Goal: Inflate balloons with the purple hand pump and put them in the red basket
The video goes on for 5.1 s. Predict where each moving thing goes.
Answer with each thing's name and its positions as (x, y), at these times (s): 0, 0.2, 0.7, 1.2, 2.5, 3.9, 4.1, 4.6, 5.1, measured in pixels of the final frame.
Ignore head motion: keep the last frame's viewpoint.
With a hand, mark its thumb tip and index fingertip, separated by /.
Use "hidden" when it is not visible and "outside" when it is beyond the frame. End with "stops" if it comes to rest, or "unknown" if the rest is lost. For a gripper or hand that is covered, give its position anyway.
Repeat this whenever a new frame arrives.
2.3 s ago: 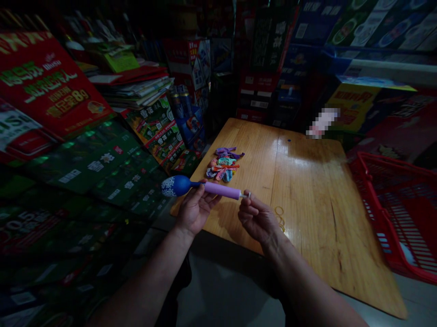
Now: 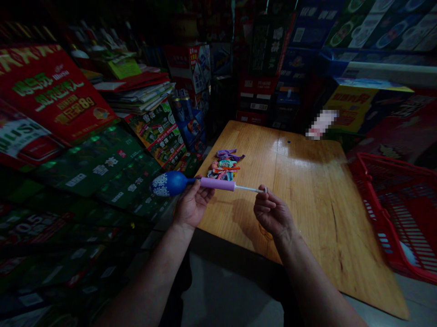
blue patterned balloon: (169, 183) (181, 187) (179, 183) (168, 182) (186, 184) (176, 187) (177, 187) (180, 186) (183, 187)
purple hand pump: (218, 184) (229, 193) (226, 189) (216, 183) (230, 193) (224, 195) stops
left hand: (200, 182)/(202, 177) (209, 187)/(211, 181) (206, 185)/(207, 179) (201, 183)/(202, 177) (211, 187)/(213, 181) (203, 188)/(205, 183) (207, 190)/(209, 185) (208, 192)/(211, 186) (211, 192)/(212, 186)
right hand: (263, 192)/(261, 188) (255, 198)/(253, 195) (260, 196)/(258, 192) (266, 194)/(265, 190) (256, 197)/(255, 193) (252, 200)/(250, 196) stops

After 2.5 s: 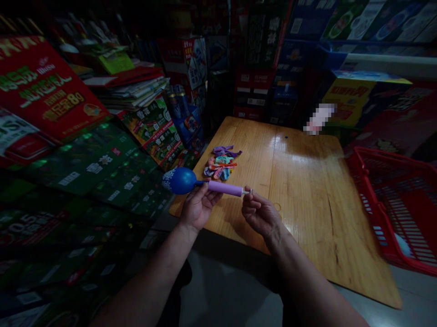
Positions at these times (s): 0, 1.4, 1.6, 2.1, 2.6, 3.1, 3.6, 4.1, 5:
blue patterned balloon: (180, 181) (170, 183) (171, 184) (173, 183) (177, 183) (172, 182) (172, 181) (173, 179) (166, 180)
right hand: (252, 193)/(251, 188) (247, 195)/(245, 191) (243, 195)/(240, 192) (242, 196)/(241, 193) (245, 196)/(243, 192) (245, 195)/(244, 192) (246, 195)/(245, 192) (243, 196)/(242, 193) (252, 193)/(251, 189)

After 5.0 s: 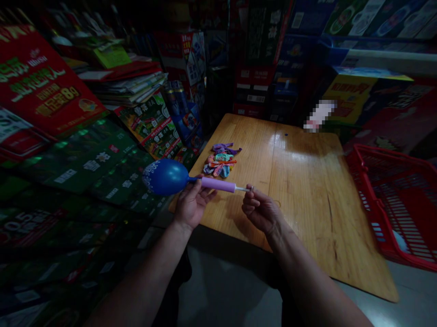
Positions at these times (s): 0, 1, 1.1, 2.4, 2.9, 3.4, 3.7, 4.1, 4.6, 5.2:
blue patterned balloon: (166, 177) (164, 177) (169, 180) (169, 176) (173, 174) (147, 173) (160, 174) (164, 176) (182, 227) (139, 285)
purple hand pump: (218, 184) (216, 184) (222, 190) (223, 191) (224, 193) (234, 187) (228, 183) (228, 184) (231, 199) (224, 212)
left hand: (198, 181)/(200, 176) (198, 181)/(200, 176) (205, 186)/(207, 180) (205, 185)/(206, 179) (209, 187)/(209, 181) (181, 176)/(183, 174) (191, 181)/(193, 178) (194, 185)/(195, 182) (216, 240)/(219, 230) (189, 299)/(192, 287)
right hand: (253, 191)/(252, 187) (255, 191)/(254, 186) (247, 193)/(245, 191) (248, 187)/(240, 189) (237, 195)/(236, 197) (243, 189)/(245, 189) (238, 188)/(238, 182) (236, 187)/(236, 182) (213, 244)/(213, 250) (242, 224)/(242, 215)

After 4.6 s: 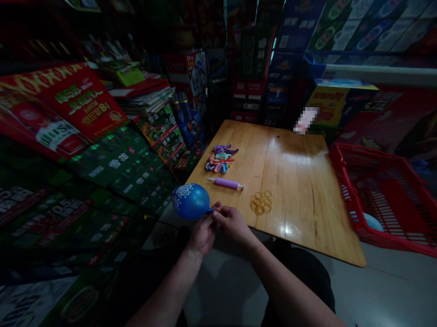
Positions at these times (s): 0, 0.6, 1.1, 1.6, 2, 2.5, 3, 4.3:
blue patterned balloon: (190, 202) (163, 234) (155, 233) (158, 228) (163, 242) (156, 270) (196, 294) (201, 311)
purple hand pump: (227, 183) (222, 193) (234, 179) (230, 181) stops
left hand: (216, 213)/(218, 207) (197, 245)/(198, 239) (190, 243)/(191, 238) (192, 237)/(194, 232) (205, 253)/(207, 236) (206, 274)/(209, 257) (201, 318)/(204, 301) (216, 276)/(220, 267)
right hand: (213, 212)/(213, 219) (235, 203)/(236, 197) (235, 190)/(241, 193) (226, 200)/(230, 194) (198, 258)/(201, 267) (204, 288)/(208, 293) (214, 274)/(219, 282) (223, 270)/(226, 274)

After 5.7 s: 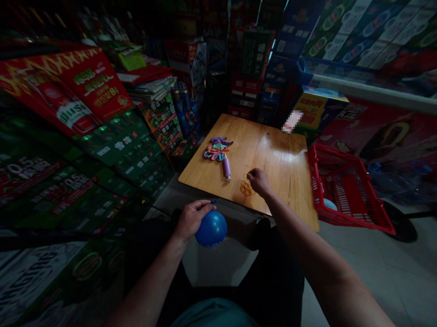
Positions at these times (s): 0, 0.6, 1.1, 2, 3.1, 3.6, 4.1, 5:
blue patterned balloon: (211, 229) (215, 239) (211, 242) (204, 239) (203, 238) (204, 238) (203, 239) (204, 242)
yellow rubber band: (249, 178) (221, 210) (216, 216) (208, 220) (207, 221) hidden hidden hidden
left hand: (212, 204)/(215, 204) (214, 218)/(218, 214) (211, 222)/(212, 217) (205, 222)/(207, 217) (202, 222)/(199, 217) (209, 224)/(209, 220) stops
right hand: (250, 175)/(249, 175) (223, 209)/(224, 208) (220, 213)/(223, 211) (212, 221)/(216, 222) (213, 220)/(215, 220) (209, 219)/(212, 223) stops

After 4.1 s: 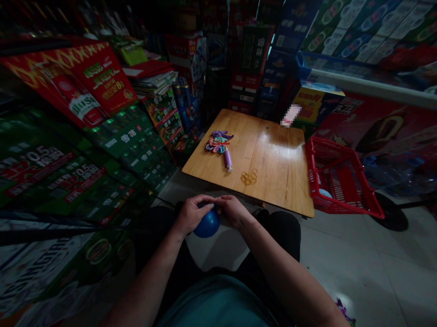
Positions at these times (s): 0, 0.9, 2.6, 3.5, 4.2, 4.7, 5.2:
blue patterned balloon: (207, 223) (208, 226) (316, 183) (321, 167) (321, 167) (321, 167) hidden
left hand: (213, 205)/(215, 201) (214, 204)/(215, 201) (340, 185)/(331, 175) (348, 183)/(340, 175) (262, 211)/(256, 207) (186, 189)/(182, 185) (148, 215)/(147, 213)

